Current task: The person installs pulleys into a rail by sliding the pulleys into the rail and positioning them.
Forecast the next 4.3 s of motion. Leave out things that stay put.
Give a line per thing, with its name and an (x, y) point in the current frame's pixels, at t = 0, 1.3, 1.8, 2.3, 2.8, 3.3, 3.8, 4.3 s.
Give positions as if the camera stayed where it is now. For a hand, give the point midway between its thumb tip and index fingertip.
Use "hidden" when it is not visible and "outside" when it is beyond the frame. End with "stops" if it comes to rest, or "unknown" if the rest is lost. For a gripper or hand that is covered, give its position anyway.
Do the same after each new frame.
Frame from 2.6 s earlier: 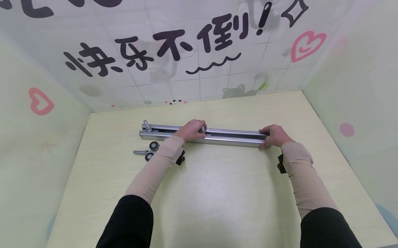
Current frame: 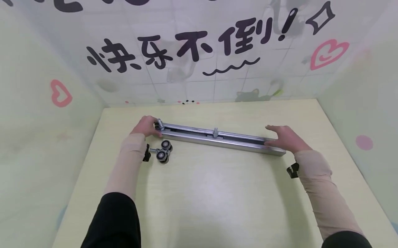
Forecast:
metal pulley with black wheels and bolt: (163, 152) (161, 154) (160, 154) (162, 154) (164, 154) (169, 154) (176, 157) (176, 158)
right hand: (259, 135) (155, 150) (151, 150) (149, 147) (155, 150) (162, 152) (173, 153) (168, 152)

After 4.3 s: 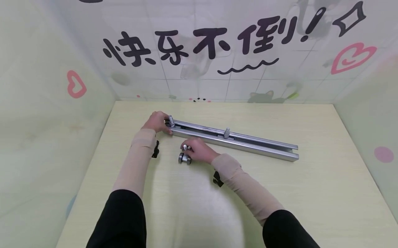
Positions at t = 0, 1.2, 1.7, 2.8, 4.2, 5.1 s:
metal pulley with black wheels and bolt: (185, 156) (200, 158) (201, 158) (202, 159) (258, 163) (292, 170)
right hand: (178, 150) (193, 154) (195, 157) (198, 155) (257, 159) (294, 167)

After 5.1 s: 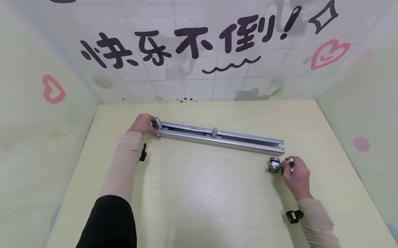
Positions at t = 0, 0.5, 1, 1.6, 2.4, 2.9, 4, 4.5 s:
metal pulley with black wheels and bolt: (279, 165) (292, 165) (295, 157) (292, 149) (287, 147) (286, 146) (279, 145) (273, 144)
right hand: (280, 161) (295, 161) (297, 153) (292, 144) (285, 142) (282, 142) (275, 142) (270, 142)

